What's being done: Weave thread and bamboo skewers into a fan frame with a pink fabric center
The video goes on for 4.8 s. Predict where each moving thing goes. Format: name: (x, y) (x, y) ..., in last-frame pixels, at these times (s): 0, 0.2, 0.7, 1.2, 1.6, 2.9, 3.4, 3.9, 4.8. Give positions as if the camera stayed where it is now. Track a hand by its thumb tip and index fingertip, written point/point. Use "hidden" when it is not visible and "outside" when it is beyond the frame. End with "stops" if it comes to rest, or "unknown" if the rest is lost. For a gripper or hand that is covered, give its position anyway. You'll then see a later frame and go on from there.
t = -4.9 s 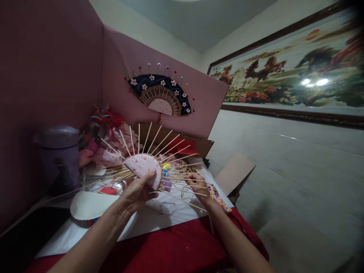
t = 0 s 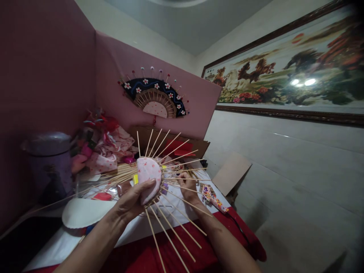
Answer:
bamboo skewer fan frame with pink fabric center: (151, 176) (149, 175) (150, 175) (152, 177) (152, 177) (154, 185) (154, 187) (151, 184) (151, 185)
brown jute thread: (172, 177) (176, 180) (184, 182) (188, 179) (180, 180) hidden (170, 181) (175, 176) (190, 175)
right hand: (179, 175)/(179, 179) (186, 177)/(187, 181) (201, 182)/(204, 185) (207, 177)/(209, 181) (187, 179)/(190, 185) unknown

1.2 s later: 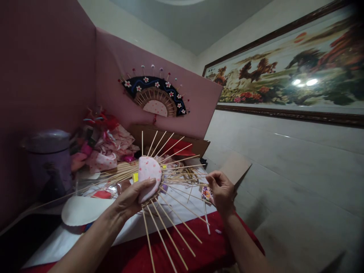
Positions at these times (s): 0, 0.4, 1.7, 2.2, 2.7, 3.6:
bamboo skewer fan frame with pink fabric center: (151, 176) (152, 176) (154, 184) (154, 186) (151, 183) (151, 184)
brown jute thread: (188, 178) (179, 179) hidden (170, 180) (175, 175) (190, 175)
right hand: (207, 176)/(209, 180) (186, 178)/(189, 184) unknown

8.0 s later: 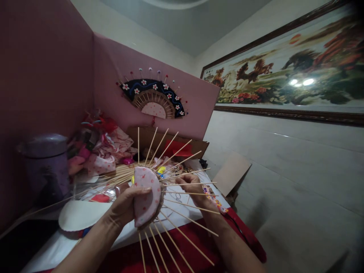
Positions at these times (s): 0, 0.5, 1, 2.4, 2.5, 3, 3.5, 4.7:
bamboo skewer fan frame with pink fabric center: (149, 195) (149, 194) (149, 195) (149, 196) (149, 196) (149, 198) (150, 200) (153, 207)
brown jute thread: (172, 180) (185, 178) (187, 176) (189, 175) (189, 176) (190, 175) (186, 175) (163, 177)
left hand: (151, 191)/(154, 190) (152, 191)/(156, 187) (152, 191)/(155, 188) (153, 192)/(156, 189) (153, 192)/(155, 188) (154, 193)/(157, 190) (155, 195)/(158, 194) (158, 194)/(163, 198)
right hand: (174, 180)/(179, 186) (209, 173)/(210, 183) (216, 166)/(217, 176) (210, 165)/(211, 171) (215, 166)/(215, 174) (211, 166)/(212, 172) (204, 161)/(206, 165) (158, 171)/(161, 178)

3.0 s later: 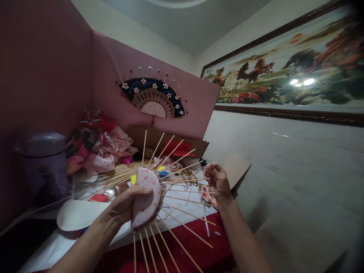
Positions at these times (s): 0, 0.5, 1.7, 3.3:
bamboo skewer fan frame with pink fabric center: (148, 197) (149, 200) (152, 206) (147, 205)
brown jute thread: (189, 175) (185, 175) (162, 176) (161, 181)
left hand: (152, 192)/(156, 190) (154, 195)/(157, 193) (156, 193)/(162, 197) (151, 186)/(152, 186)
right hand: (210, 165)/(212, 171) (204, 160)/(205, 165) (157, 171)/(160, 177) (155, 181)/(155, 183)

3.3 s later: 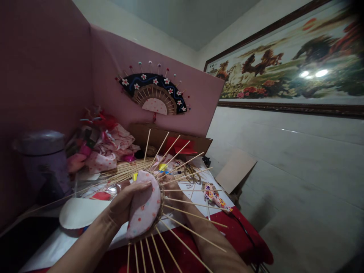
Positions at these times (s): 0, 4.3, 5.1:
left hand: (152, 185)/(153, 185) (156, 193)/(160, 185) (156, 192)/(158, 187)

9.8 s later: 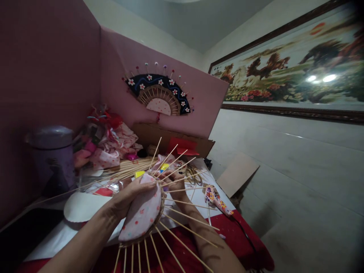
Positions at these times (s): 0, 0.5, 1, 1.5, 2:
bamboo skewer fan frame with pink fabric center: (145, 209) (144, 212) (145, 214) (144, 215) (145, 220)
brown jute thread: hidden hidden (169, 176) (179, 175) (182, 174)
left hand: (157, 184)/(158, 182) (158, 189)/(161, 188) (159, 190)/(162, 189) (159, 191)/(161, 189) (162, 196)/(163, 193)

